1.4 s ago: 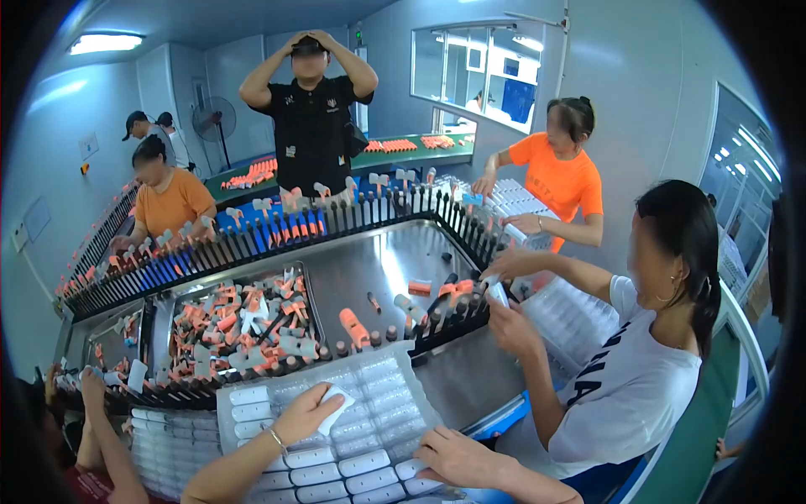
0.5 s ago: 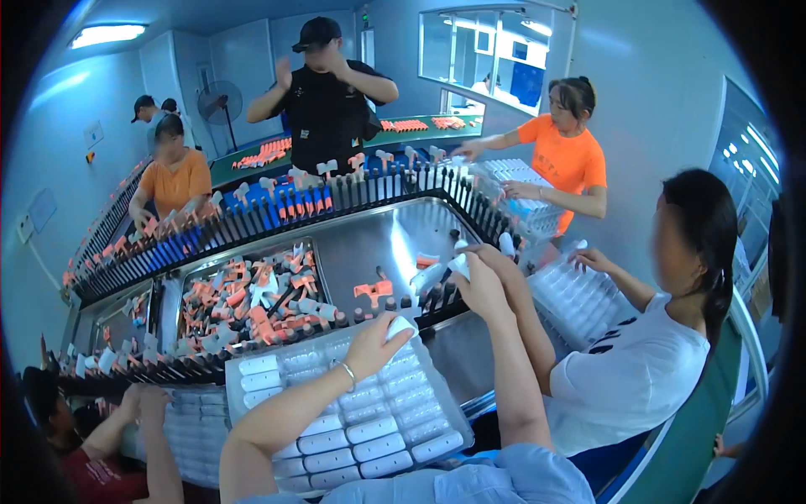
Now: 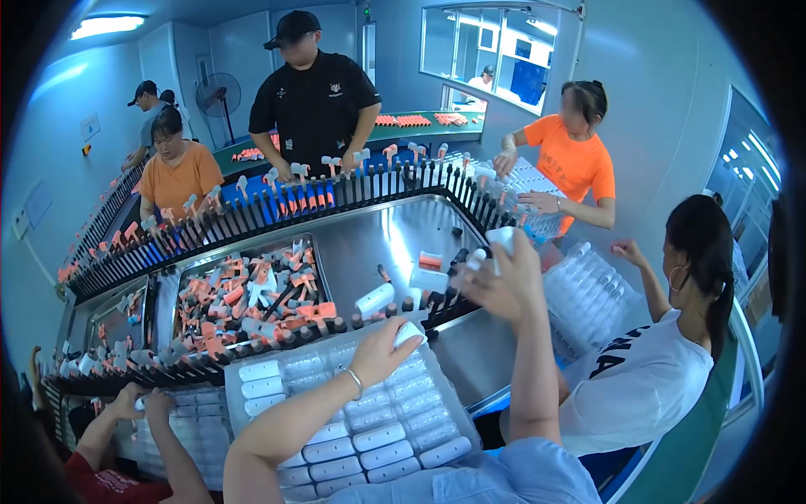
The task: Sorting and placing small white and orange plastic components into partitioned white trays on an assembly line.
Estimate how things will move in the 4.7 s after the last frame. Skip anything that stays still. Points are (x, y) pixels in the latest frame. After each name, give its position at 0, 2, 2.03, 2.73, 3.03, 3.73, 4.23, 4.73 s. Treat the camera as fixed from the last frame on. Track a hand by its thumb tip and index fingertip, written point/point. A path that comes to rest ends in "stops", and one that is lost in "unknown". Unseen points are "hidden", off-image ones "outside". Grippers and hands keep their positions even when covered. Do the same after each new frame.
white plastic shell: (408, 334) (419, 328) (420, 329) (417, 327) (422, 331) (424, 331) (416, 325) (415, 335)
white plastic shell: (501, 242) (479, 270) (478, 271) hidden hidden hidden hidden hidden
white plastic shell: (445, 451) (445, 451) (445, 451) (445, 451) (454, 453) (528, 258) (469, 243) hidden
right hand: (488, 250)/(504, 245) (474, 260)/(481, 263) (469, 261)/(478, 264) (461, 362)/(464, 353) (469, 459)/(463, 443) (525, 265)/(532, 248) (463, 255)/(470, 242) (415, 437)/(409, 424)

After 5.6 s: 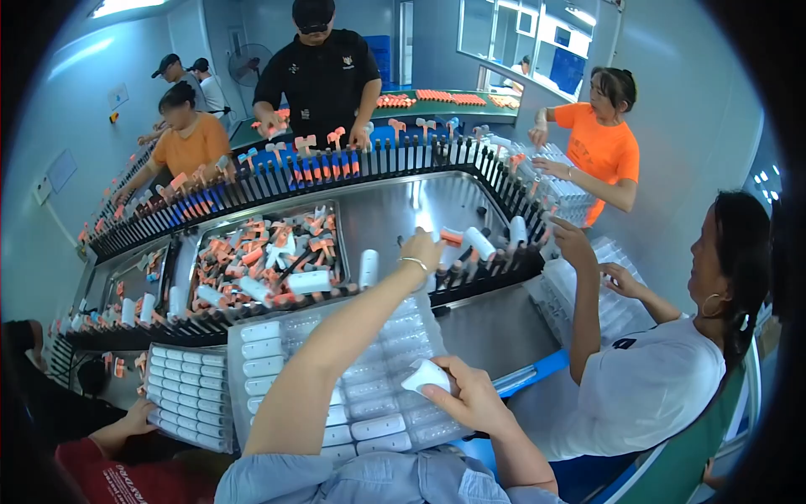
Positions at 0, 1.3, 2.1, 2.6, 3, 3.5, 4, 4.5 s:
white plastic shell: (427, 377) (442, 235) hidden hidden hidden hidden hidden hidden
white plastic shell: (383, 445) (383, 445) (376, 447) (413, 298) (339, 266) (369, 251) (274, 274) (224, 290)
white plastic shell: (319, 393) (319, 393) (321, 393) (311, 394) (247, 267) (219, 304) (196, 286) hidden
left hand: (443, 240)/(422, 236) (345, 427)/(346, 405) (339, 424)/(332, 413) (335, 426)/(329, 408) (261, 272)/(250, 280) (233, 311)/(229, 284) (212, 290)/(200, 285) (236, 346)/(235, 337)
right hand: (427, 390)/(433, 361) (439, 239)/(451, 235) (394, 456)/(393, 441) (416, 326)/(410, 287) (338, 272)/(350, 260) (373, 258)/(367, 237) (289, 279)/(282, 261) (229, 301)/(221, 282)

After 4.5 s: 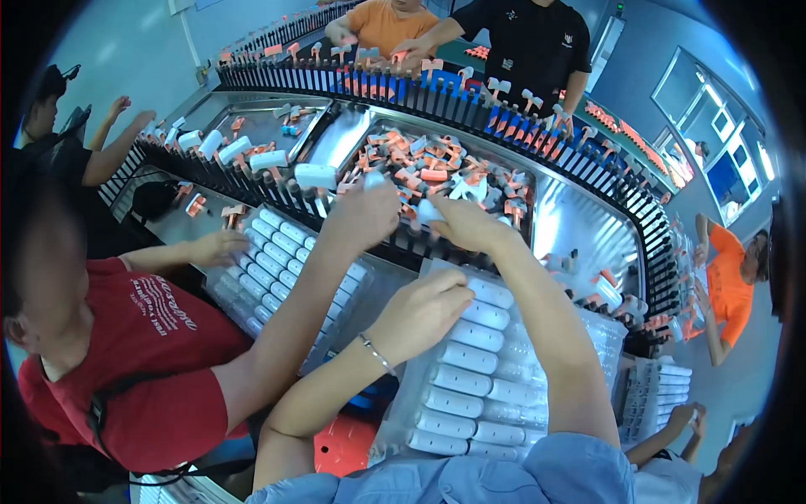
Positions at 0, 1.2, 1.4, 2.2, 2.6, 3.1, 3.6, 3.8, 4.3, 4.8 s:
white plastic shell: (487, 292) (525, 248) hidden hidden hidden hidden hidden hidden hidden hidden
white plastic shell: (514, 393) (593, 316) (552, 262) hidden hidden hidden hidden hidden hidden hidden
white plastic shell: (485, 315) (485, 315) (485, 315) (552, 282) (530, 242) hidden hidden hidden hidden hidden
white plastic shell: (541, 434) (541, 434) (541, 434) (531, 429) (530, 429) (650, 334) (604, 294) (583, 274) hidden hidden
white plastic shell: (476, 336) (476, 336) (476, 336) (476, 336) (476, 336) (493, 322) (483, 337) (491, 336) (569, 281) (537, 249)
left hand: (459, 301)/(466, 292) (530, 265)/(523, 241) (521, 254)/(519, 232) (557, 277)/(537, 261) (531, 258)/(516, 232) (489, 336)/(493, 322) (481, 345)/(483, 328) (486, 342)/(488, 325) (570, 287)/(553, 265) (540, 258)/(523, 240)
right hand: (435, 228)/(431, 199) (585, 336)/(595, 315) (554, 282)/(561, 267) (525, 442)/(531, 426) (526, 442)/(532, 425) (641, 344)/(650, 326) (603, 294)/(603, 279) (574, 286)/(573, 268) (498, 433)/(504, 424) (509, 438)/(511, 420)

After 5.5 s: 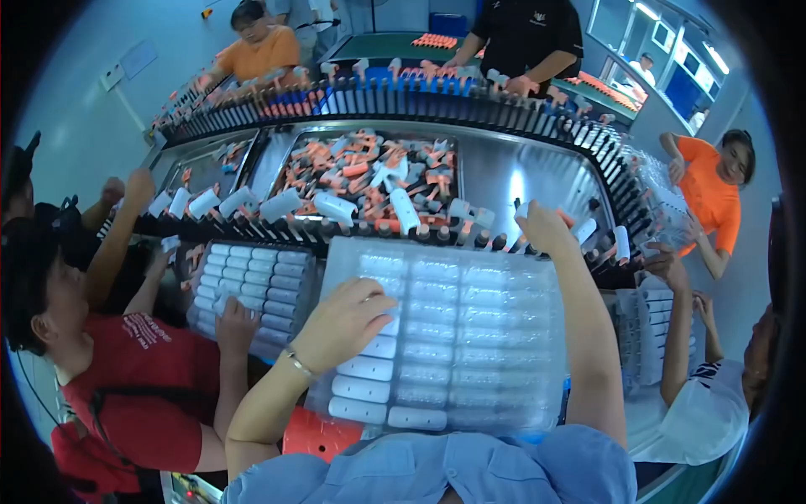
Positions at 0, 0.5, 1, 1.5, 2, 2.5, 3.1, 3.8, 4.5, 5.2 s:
white plastic shell: (384, 324) (400, 320) (545, 247) (581, 227) (545, 224) (459, 203) (387, 205) hidden hidden hidden
white plastic shell: (417, 417) (412, 416) (431, 410) (574, 374) (566, 226) (495, 211) hidden hidden hidden hidden
white plastic shell: (375, 346) (375, 346) (375, 346) (375, 346) (375, 346) (375, 346) (370, 338) (476, 303) (600, 238) hidden
white plastic shell: (364, 368) (364, 368) (364, 368) (364, 368) (364, 368) (364, 368) (364, 368) (388, 359) (372, 336) (361, 288)
left hand: (391, 321)/(395, 306) (385, 327)/(384, 305) (536, 261)/(524, 234) (575, 236)/(571, 216) (536, 233)/(528, 213) (465, 211)/(440, 194) (367, 225)/(357, 210) (388, 375)/(394, 353) (381, 335)/(383, 319) (363, 271)/(370, 271)
right hand: (528, 235)/(524, 225) (431, 417)/(432, 408) (445, 421)/(443, 401) (568, 387)/(578, 358) (564, 238)/(570, 228) (498, 227)/(504, 215) (393, 342)/(394, 337) (472, 314)/(468, 286) (594, 231)/(604, 235) (380, 382)/(387, 369)

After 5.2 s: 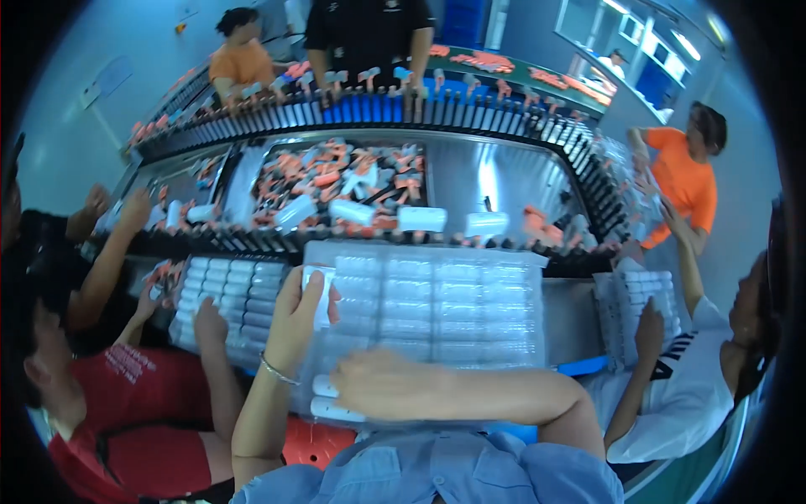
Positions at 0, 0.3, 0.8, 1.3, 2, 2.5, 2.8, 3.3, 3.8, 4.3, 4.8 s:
white plastic shell: (319, 294) (446, 219) (498, 201) (431, 198) (327, 166) (350, 198) (483, 204) (518, 209) (470, 212) hidden hidden
white plastic shell: (327, 386) (322, 378) (527, 325) (531, 223) (399, 196) hidden hidden hidden hidden hidden hidden
white plastic shell: (335, 408) hidden hidden hidden hidden (336, 397) (362, 417) (525, 340) (527, 223) (456, 209) hidden
left hand: (317, 276)/(326, 275) (457, 235)/(453, 222) (514, 208)/(489, 201) (447, 203)/(420, 199) (331, 166)/(330, 174) (358, 188)/(365, 195) (508, 201)/(504, 204) (534, 210)/(514, 208) (477, 223)/(468, 206) (404, 188)/(387, 162) (314, 356)/(298, 341)
right hand: (346, 388)/(352, 374) (337, 390)/(347, 376) (541, 320)/(530, 321) (528, 234)/(532, 216) (392, 223)/(395, 205) (349, 408)/(352, 397) (388, 428)/(382, 399) (538, 352)/(543, 322) (534, 232)/(526, 213) (453, 220)/(454, 200) (388, 217)/(387, 187)

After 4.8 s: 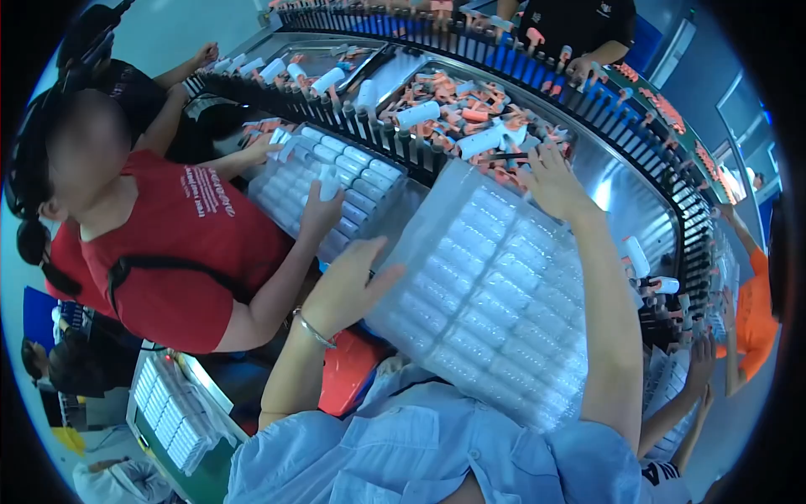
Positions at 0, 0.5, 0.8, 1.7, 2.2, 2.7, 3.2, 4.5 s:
clear partitioned plastic tray: (494, 300) (509, 301) (540, 285) outside hidden hidden hidden hidden
white plastic shell: hidden hidden hidden hidden (584, 267) (615, 212) (524, 153) hidden
white plastic shell: hidden hidden hidden hidden hidden (532, 226) (535, 228) (587, 190)
left hand: (398, 268)/(388, 247) (394, 293)/(397, 283) (410, 289)/(430, 267) outside (426, 366)/(433, 357) (537, 242)/(534, 229) (538, 234)/(538, 219) (593, 206)/(584, 191)
right hand: (523, 181)/(532, 155) (651, 357)/(653, 340) (656, 374)/(656, 357) (637, 282)/(631, 269) (586, 269)/(590, 260) (613, 210)/(620, 207) (522, 165)/(537, 147) (634, 272)/(635, 270)

